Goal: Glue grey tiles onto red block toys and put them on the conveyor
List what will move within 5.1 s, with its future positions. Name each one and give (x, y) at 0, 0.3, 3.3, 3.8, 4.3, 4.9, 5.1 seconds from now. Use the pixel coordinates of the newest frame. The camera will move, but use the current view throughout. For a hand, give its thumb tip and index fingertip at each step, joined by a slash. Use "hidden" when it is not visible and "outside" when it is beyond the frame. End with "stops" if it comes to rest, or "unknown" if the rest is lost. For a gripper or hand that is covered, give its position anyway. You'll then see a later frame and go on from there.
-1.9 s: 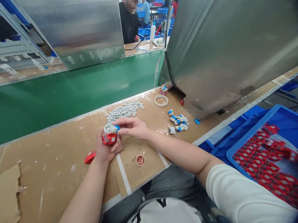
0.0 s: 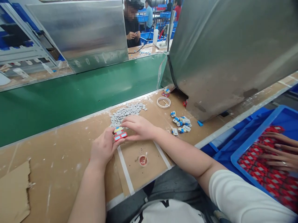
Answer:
red block toy body: (120, 136) (122, 146) hidden (122, 156) (126, 164) stops
blue and white toy head: (118, 129) (119, 138) hidden (121, 148) (124, 154) stops
left hand: (122, 138)/(115, 131) (126, 147)/(118, 139) unknown
right hand: (122, 140)/(120, 130) (123, 149)/(127, 138) unknown

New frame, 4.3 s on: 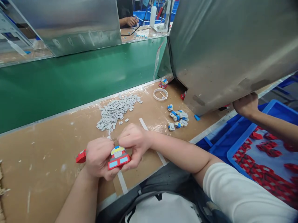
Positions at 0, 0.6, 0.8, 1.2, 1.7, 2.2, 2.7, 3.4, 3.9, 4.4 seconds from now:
red block toy body: (119, 162) (119, 161) (119, 161) (114, 134) (109, 99) (111, 75) (147, 65) stops
blue and white toy head: (117, 151) (118, 150) (118, 150) (110, 126) (108, 94) (110, 72) (148, 60) stops
red block toy body: (81, 157) (81, 157) (81, 157) (81, 157) (81, 157) (81, 157) (76, 141) (116, 129) (122, 130) (126, 132)
thin glue applicator stick: (139, 155) (139, 155) (139, 155) (139, 155) (139, 155) (139, 155) (139, 155) (138, 153) (143, 151) (137, 134)
left hand: (119, 167)/(112, 162) (119, 167)/(111, 162) (119, 166)/(112, 161) (112, 136)/(108, 124) (113, 127)/(102, 117) (129, 133)/(126, 136) (131, 137)/(130, 135) (123, 130)/(124, 126) (130, 135)/(125, 125) (130, 137)/(127, 129)
right hand: (118, 173)/(128, 148) (117, 174)/(129, 146) (117, 171)/(129, 146) (112, 143)/(122, 131) (106, 104)/(108, 99) (101, 78)/(103, 69) (81, 149)/(77, 143) (134, 152)/(147, 152) (137, 142)/(154, 144) (139, 129)/(149, 135)

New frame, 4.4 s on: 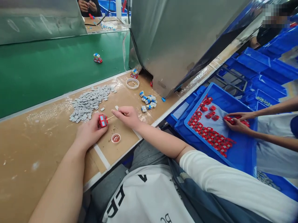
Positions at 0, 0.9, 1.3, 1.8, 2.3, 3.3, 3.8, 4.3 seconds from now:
red block toy body: (103, 121) (98, 119) (84, 115) (89, 116) (91, 117) (89, 118) (91, 119) (92, 119)
thin glue applicator stick: (111, 117) (118, 135) stops
small grey tile: hidden hidden (101, 105) (92, 112) (94, 115) (92, 116) hidden hidden
left hand: (108, 125)/(104, 119) (107, 122)/(102, 115) (98, 116)/(90, 110) (96, 116)/(89, 112) (98, 118)/(90, 114) stops
right hand: (111, 111)/(124, 118) (113, 132)/(128, 131) (102, 108)/(104, 108) (88, 109)/(94, 111) (91, 113)/(98, 116) (91, 116)/(98, 119) (93, 117)/(98, 120) unknown

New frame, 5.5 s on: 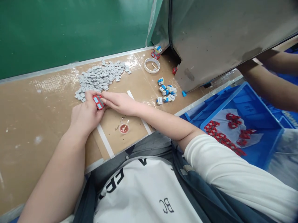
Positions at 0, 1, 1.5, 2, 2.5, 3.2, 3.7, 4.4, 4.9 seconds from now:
red block toy body: (98, 102) (94, 103) (96, 104) (95, 105) (94, 106) (94, 101) (93, 103) (88, 98) (105, 104)
small grey tile: hidden (99, 103) (99, 102) (98, 104) (98, 105) (98, 101) (98, 103) (84, 100) (101, 105)
left hand: (104, 105)/(95, 95) (100, 107)/(95, 96) (99, 106)/(95, 96) stops
right hand: (100, 100)/(102, 104) (98, 104)/(100, 105) (98, 102)/(98, 105) (99, 105)/(100, 108) (101, 106)/(100, 108) (100, 105)/(104, 108) (102, 107)/(99, 107) (123, 125)/(134, 124) (122, 127)/(129, 126)

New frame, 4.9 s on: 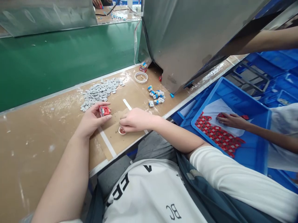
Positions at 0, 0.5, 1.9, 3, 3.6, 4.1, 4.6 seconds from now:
red block toy body: (105, 111) (110, 112) (112, 114) stops
thin glue applicator stick: (122, 126) (125, 126) (115, 112) (116, 110) (120, 113) (123, 126) (116, 110)
small grey tile: (102, 112) (108, 114) (110, 116) stops
left hand: (114, 116)/(109, 105) (119, 119)/(114, 107) (121, 120)/(116, 110) stops
right hand: (121, 128)/(127, 128) (126, 125)/(136, 124) (114, 109)/(125, 113) (116, 106)/(130, 111) (118, 114)/(131, 116) (123, 126)/(132, 126) (115, 105)/(127, 110)

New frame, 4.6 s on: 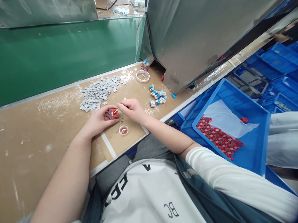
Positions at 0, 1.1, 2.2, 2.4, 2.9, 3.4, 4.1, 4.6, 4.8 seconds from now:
red block toy body: (114, 114) (114, 114) (114, 114) (114, 114) (114, 114) (114, 114) (111, 111) (102, 106) (97, 104)
thin glue applicator stick: (117, 110) (117, 110) (117, 108) (117, 109) (117, 110) (116, 113) (125, 128) stops
small grey tile: (113, 116) (113, 115) (113, 115) (113, 116) (113, 116) (113, 116) (109, 113) (100, 108) (95, 106)
blue and white toy head: (152, 103) (152, 103) (152, 103) (152, 103) (152, 103) (152, 103) (152, 104) (125, 92) (103, 96)
left hand: (122, 120)/(118, 109) (122, 120)/(118, 110) (121, 120)/(118, 109) (122, 119)/(118, 109) (122, 120)/(118, 110) (122, 120)/(118, 110) (120, 117)/(115, 108) (112, 109)/(105, 100) (105, 106)/(101, 97)
right hand: (116, 104)/(129, 110) (117, 108)/(128, 112) (117, 104)/(128, 110) (116, 104)/(128, 110) (117, 108)/(129, 112) (115, 108)/(127, 113) (143, 111)/(145, 105) (122, 100)/(120, 93) (106, 104)/(101, 96)

